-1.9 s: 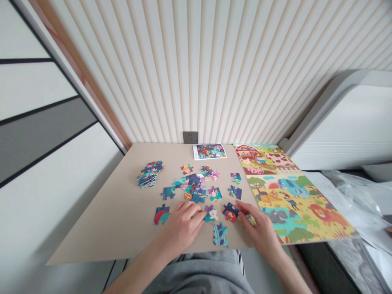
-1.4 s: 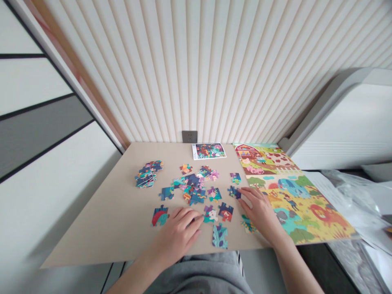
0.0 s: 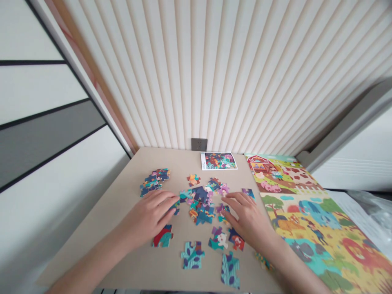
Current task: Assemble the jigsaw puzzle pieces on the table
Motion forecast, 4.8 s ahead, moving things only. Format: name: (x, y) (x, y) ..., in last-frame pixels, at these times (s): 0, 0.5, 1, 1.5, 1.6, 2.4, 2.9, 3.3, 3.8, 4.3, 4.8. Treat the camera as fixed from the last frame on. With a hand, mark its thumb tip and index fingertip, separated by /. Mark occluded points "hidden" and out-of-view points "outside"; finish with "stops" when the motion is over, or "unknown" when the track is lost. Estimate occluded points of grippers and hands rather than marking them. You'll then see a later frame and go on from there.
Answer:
plain navy corner puzzle piece: (200, 194) (200, 194) (232, 199) hidden hidden hidden hidden hidden hidden hidden hidden
purple octopus puzzle piece: hidden hidden (210, 195) (209, 197) (211, 197) (193, 190) (190, 195) (163, 176) (159, 178) (157, 179) (156, 179)
blue puzzle piece with orange seaweed: (205, 214) (205, 214) (205, 214) (205, 214) (205, 214) (205, 208) (208, 202) (207, 201) (208, 197) (206, 199) (196, 196)
left hand: (173, 209)/(180, 199) (193, 203)/(199, 191) (191, 202)/(194, 195) (190, 203)/(197, 194) (190, 202)/(197, 194) (190, 193)/(192, 184) (185, 190)/(194, 187) (159, 174)/(166, 171) (156, 175)/(159, 173) (179, 189)/(184, 178) (190, 204)/(195, 187)
right hand: (225, 210)/(221, 201) (208, 200)/(206, 188) (234, 203)/(231, 195) (214, 204)/(208, 192) (214, 204)/(210, 190) (211, 215)/(208, 202) (217, 197)/(214, 192) (215, 199)/(212, 193) (217, 196)/(215, 189) (214, 198)/(211, 191) (214, 200)/(210, 191)

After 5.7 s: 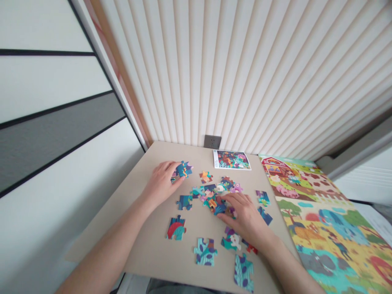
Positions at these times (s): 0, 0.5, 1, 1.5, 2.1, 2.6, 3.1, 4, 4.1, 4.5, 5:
blue puzzle piece with orange seaweed: (182, 170) (173, 204) (154, 223) (154, 231) stops
blue puzzle piece with red-brown patch: (219, 207) (223, 199) (217, 212) (212, 222) (212, 222) (210, 225) (211, 221) (211, 219) (211, 219) (211, 219) (207, 214)
left hand: (183, 177)/(183, 165) (166, 211)/(171, 193) (148, 227)/(159, 208) (180, 213)/(188, 192) (186, 208)/(193, 191) (186, 208)/(193, 189) (186, 209)/(194, 192) (187, 208)/(189, 195) (188, 208)/(189, 195) (187, 209)/(189, 195) (196, 225)/(201, 201)
right hand: (221, 214)/(220, 200) (228, 202)/(229, 192) (219, 224)/(213, 208) (223, 213)/(218, 197) (225, 215)/(218, 196) (216, 239)/(206, 217) (220, 230)/(210, 211) (219, 227)/(209, 212) (219, 227)/(209, 212) (221, 224)/(211, 208) (217, 223)/(207, 208)

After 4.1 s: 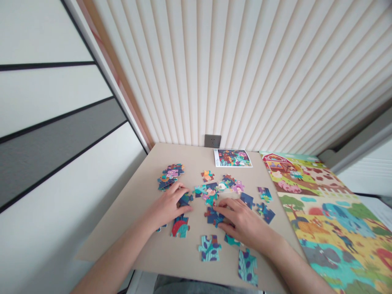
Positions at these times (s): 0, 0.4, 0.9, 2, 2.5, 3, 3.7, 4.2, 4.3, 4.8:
blue puzzle piece with red-brown patch: (214, 216) (214, 216) (210, 212) (204, 209) (203, 210) (197, 212) (193, 213) (192, 214) hidden hidden
teal and pink puzzle piece: (211, 197) (211, 197) hidden hidden hidden (209, 198) (204, 212) (201, 213) (196, 204) (170, 174)
left hand: (191, 207)/(191, 194) (190, 207)/(191, 194) (199, 222)/(203, 199) (199, 221)/(201, 201) (200, 221)/(205, 198) (196, 221)/(198, 205) (200, 223)/(203, 203) (196, 220)/(198, 207) (190, 211)/(192, 200) (168, 179)/(166, 172)
right hand: (221, 224)/(212, 209) (224, 221)/(213, 205) (220, 220)/(210, 206) (214, 219)/(208, 198) (210, 218)/(205, 197) (211, 209)/(209, 196) (209, 224)/(202, 201) (205, 225)/(200, 203) (206, 220)/(201, 199) (210, 213)/(204, 206)

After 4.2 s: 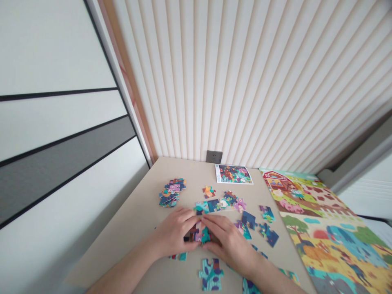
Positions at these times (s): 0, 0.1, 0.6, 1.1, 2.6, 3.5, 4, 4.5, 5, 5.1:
teal and pink puzzle piece: (203, 232) (197, 222) (172, 188) stops
teal and blue puzzle piece: hidden hidden (203, 220) (206, 227) (201, 225) (202, 222) (200, 227) (200, 224) (196, 221) (197, 221)
blue edge puzzle piece with green sprig: (213, 205) (213, 205) (213, 205) hidden (216, 215) (218, 218) (216, 227) stops
dark puzzle piece with coral pattern: (230, 198) (230, 198) (230, 198) (230, 198) (230, 198) (230, 198) (230, 198) (230, 200) (206, 224) (205, 223)
left hand: (196, 241)/(199, 226) (191, 230)/(194, 217) (170, 194)/(168, 187) (169, 197)/(171, 185) (193, 232)/(200, 236) (194, 233)/(201, 233) (200, 243)/(207, 220) (198, 232)/(203, 217) (195, 227)/(202, 207) (195, 228)/(203, 210)
right hand: (206, 246)/(201, 221) (208, 240)/(203, 217) (211, 233)/(205, 225) (213, 232)/(210, 231) (219, 226)/(220, 224) (227, 227)/(217, 210) (224, 227)/(218, 215) (233, 206)/(230, 196) (215, 232)/(209, 213) (211, 234)/(205, 215)

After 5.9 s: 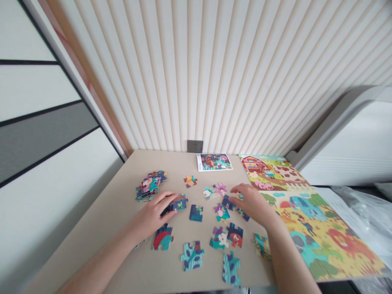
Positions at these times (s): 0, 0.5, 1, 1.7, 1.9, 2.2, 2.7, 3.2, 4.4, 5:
plain navy corner puzzle piece: (229, 203) (228, 202) (230, 197) (225, 185) (224, 185) (223, 186) (219, 189) (192, 192) (176, 188) (176, 188)
dark puzzle piece with coral pattern: (178, 203) (178, 202) (179, 204) (180, 207) (181, 208) (180, 208) (180, 209) (182, 214) (168, 196) (146, 189)
orange puzzle piece: (190, 181) (190, 181) (190, 181) (190, 181) (190, 181) (190, 181) (190, 181) (190, 181) (198, 183) (174, 187)
left hand: (175, 210)/(180, 197) (175, 209)/(179, 195) (176, 212)/(179, 198) (176, 214)/(180, 199) (177, 215)/(181, 200) (177, 215)/(181, 201) (176, 215)/(182, 203) (179, 224)/(184, 208) (166, 204)/(168, 189) (150, 190)/(145, 180)
right hand: (231, 198)/(230, 194) (233, 207)/(232, 199) (234, 203)/(233, 196) (230, 193)/(228, 182) (229, 193)/(227, 180) (228, 194)/(225, 181) (225, 196)/(222, 183) (197, 199)/(193, 186) (199, 187)/(197, 177) (174, 193)/(173, 183)

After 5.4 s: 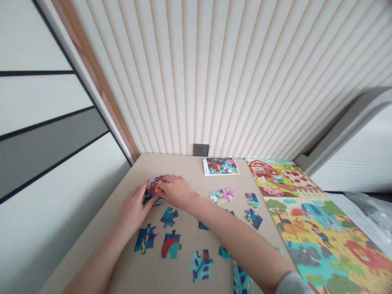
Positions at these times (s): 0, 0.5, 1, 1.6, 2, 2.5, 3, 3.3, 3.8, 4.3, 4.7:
navy puzzle piece with green and yellow tabs: (254, 219) (254, 219) (254, 219) (254, 219) (257, 214) (253, 196) (254, 191) (254, 186) stops
left hand: (156, 195)/(151, 181) (155, 197)/(154, 186) (152, 194)/(151, 184) (151, 194)/(150, 184) (153, 195)/(151, 183) (153, 196)/(152, 184) (193, 195)/(201, 184) (214, 178)/(217, 172) (210, 185)/(213, 180) (213, 188)/(214, 181) (212, 185)/(214, 180)
right hand: (157, 194)/(161, 191) (217, 209)/(212, 204) (259, 199)/(255, 191) (262, 225)/(251, 209) (260, 222)/(258, 212) (257, 194)/(251, 190) (259, 190)/(257, 187) (259, 188)/(255, 182) stops

